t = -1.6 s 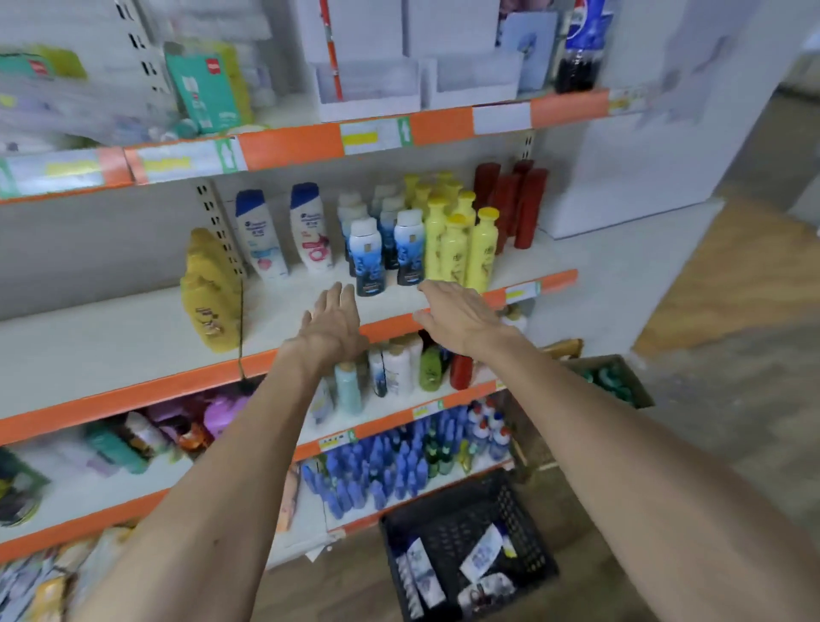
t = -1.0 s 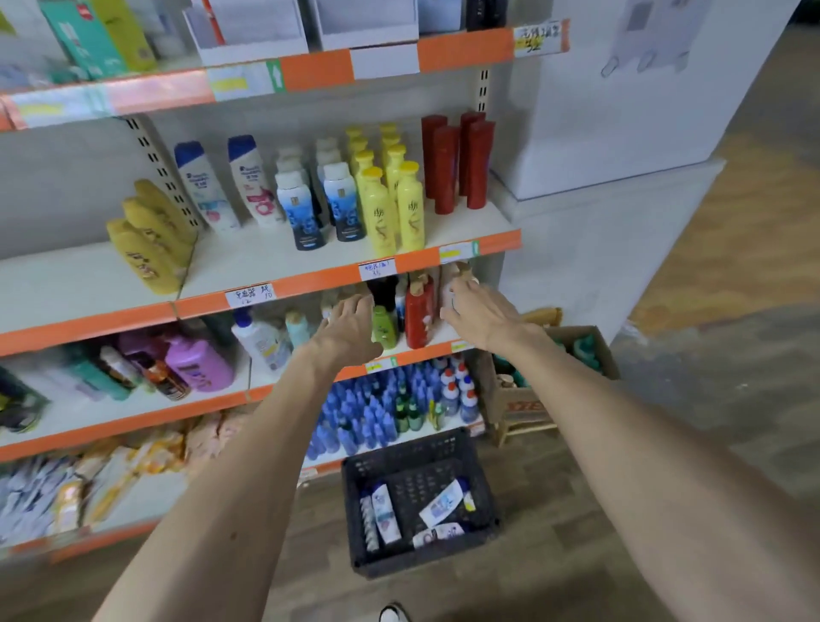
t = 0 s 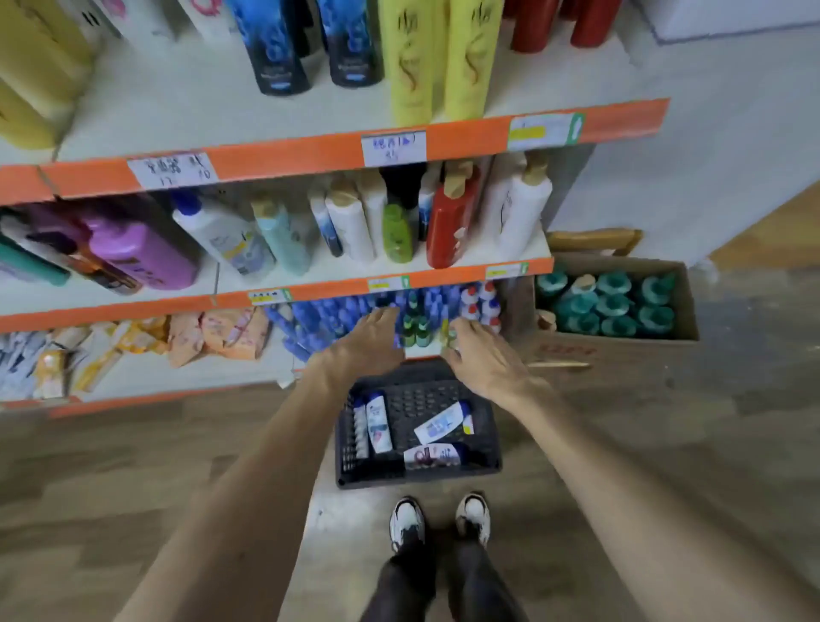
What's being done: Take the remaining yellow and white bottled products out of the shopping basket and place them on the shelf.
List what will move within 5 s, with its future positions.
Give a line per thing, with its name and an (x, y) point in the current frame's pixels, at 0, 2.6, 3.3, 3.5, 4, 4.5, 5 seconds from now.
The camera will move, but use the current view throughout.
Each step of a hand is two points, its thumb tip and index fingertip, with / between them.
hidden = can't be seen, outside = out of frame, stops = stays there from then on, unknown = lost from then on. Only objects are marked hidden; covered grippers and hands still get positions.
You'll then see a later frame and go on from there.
white shampoo bottle with pink label: (433, 455) (441, 456) (412, 433) (409, 439) (380, 361) (279, 221) (165, 176)
white shampoo bottle with blue label: (441, 422) (443, 436) (438, 411) (440, 407) (465, 293) (453, 19) (352, 22)
left hand: (401, 349)/(393, 305) (432, 463)/(428, 458) (407, 434)/(397, 428) (403, 441)/(388, 435) (362, 361)/(334, 356) (229, 199)/(209, 216) (78, 160)/(106, 212)
right hand: (445, 346)/(455, 331) (453, 439)/(453, 423) (442, 411)/(446, 397) (445, 402)/(452, 384) (464, 279)/(484, 241) outside outside

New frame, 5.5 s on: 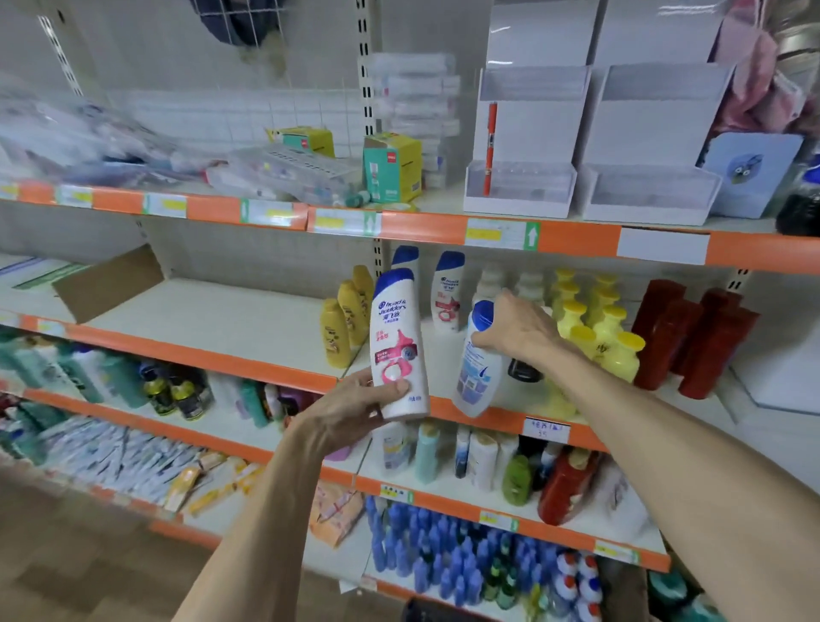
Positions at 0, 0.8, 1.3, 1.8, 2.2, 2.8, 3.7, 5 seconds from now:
white shampoo bottle with pink label: (398, 344) (386, 315) (404, 304) (409, 300) (405, 301) stops
white shampoo bottle with blue label: (479, 360) (444, 332) (452, 312) (449, 311) (454, 313) (445, 310) stops
left hand: (410, 394)/(412, 386) (392, 359)/(384, 329) (410, 338)/(404, 314) (408, 328)/(409, 313) (410, 334)/(405, 312) (409, 333)/(405, 315) (407, 329)/(403, 313) (404, 343)/(385, 341)
right hand: (477, 339)/(499, 317) (422, 301)/(444, 292) (436, 285)/(449, 275) (434, 285)/(443, 278) (437, 282)/(457, 266) (419, 281)/(445, 277) (437, 286)/(446, 270) (433, 283)/(454, 260)

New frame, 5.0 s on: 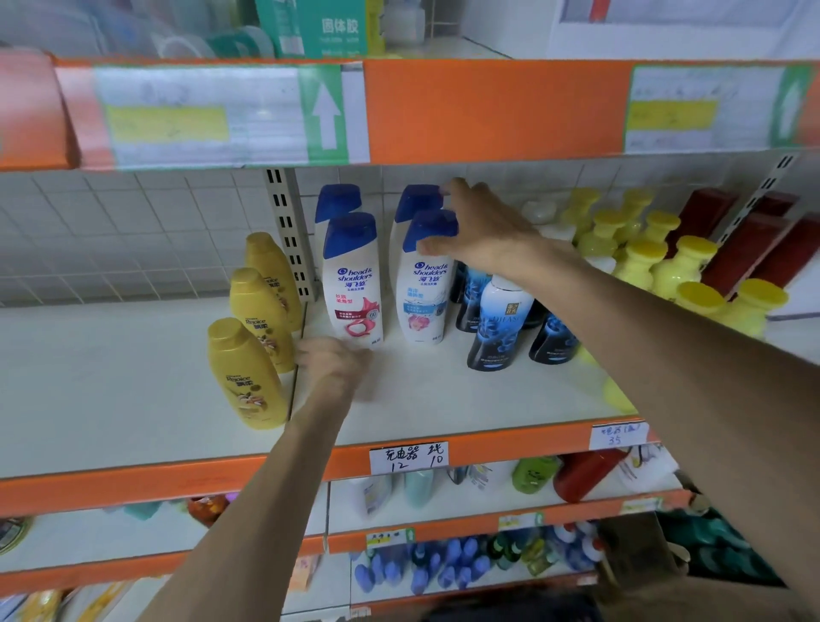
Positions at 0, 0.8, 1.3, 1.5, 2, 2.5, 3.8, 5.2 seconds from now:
white shampoo bottle with blue label: (425, 278) (418, 261) stops
left hand: (372, 353)/(334, 352) (608, 619)/(598, 592) outside outside outside outside outside outside
right hand: (417, 247)/(440, 198) (794, 566)/(757, 516) outside outside outside outside outside outside/(758, 613)

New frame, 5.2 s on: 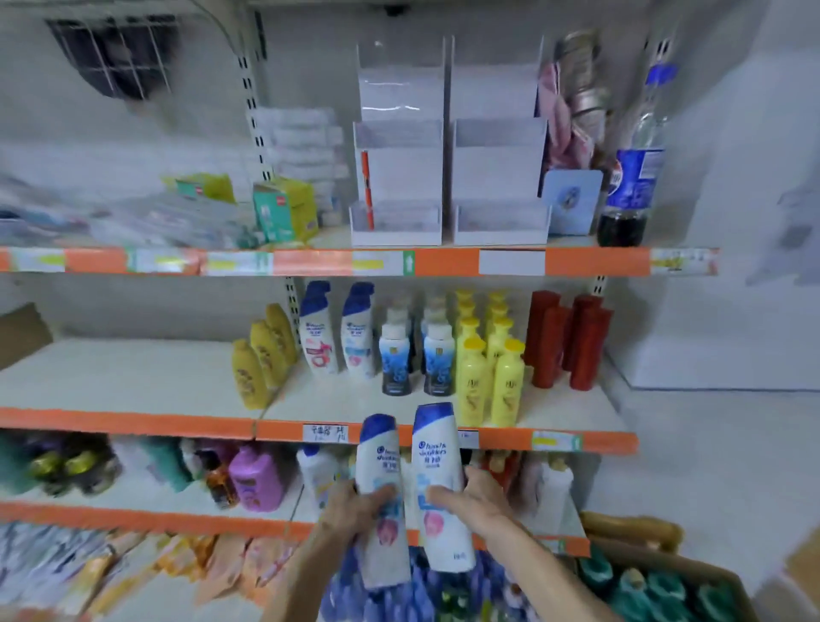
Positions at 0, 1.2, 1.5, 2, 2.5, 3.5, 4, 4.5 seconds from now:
white shampoo bottle with blue label: (381, 500) (308, 371) (288, 365) (306, 350) (302, 351) stops
white shampoo bottle with blue label: (441, 487) (376, 365) (345, 360) (342, 346) stops
left hand: (394, 496)/(388, 499) (322, 371)/(313, 364) (297, 373)/(291, 361) (310, 363)/(308, 353) (308, 366)/(307, 351) (305, 342)/(305, 316) stops
right hand: (426, 499)/(437, 489) (360, 376)/(378, 364) (339, 375)/(355, 364) (338, 364)/(352, 353) (339, 379)/(352, 363) (337, 337)/(349, 316) stops

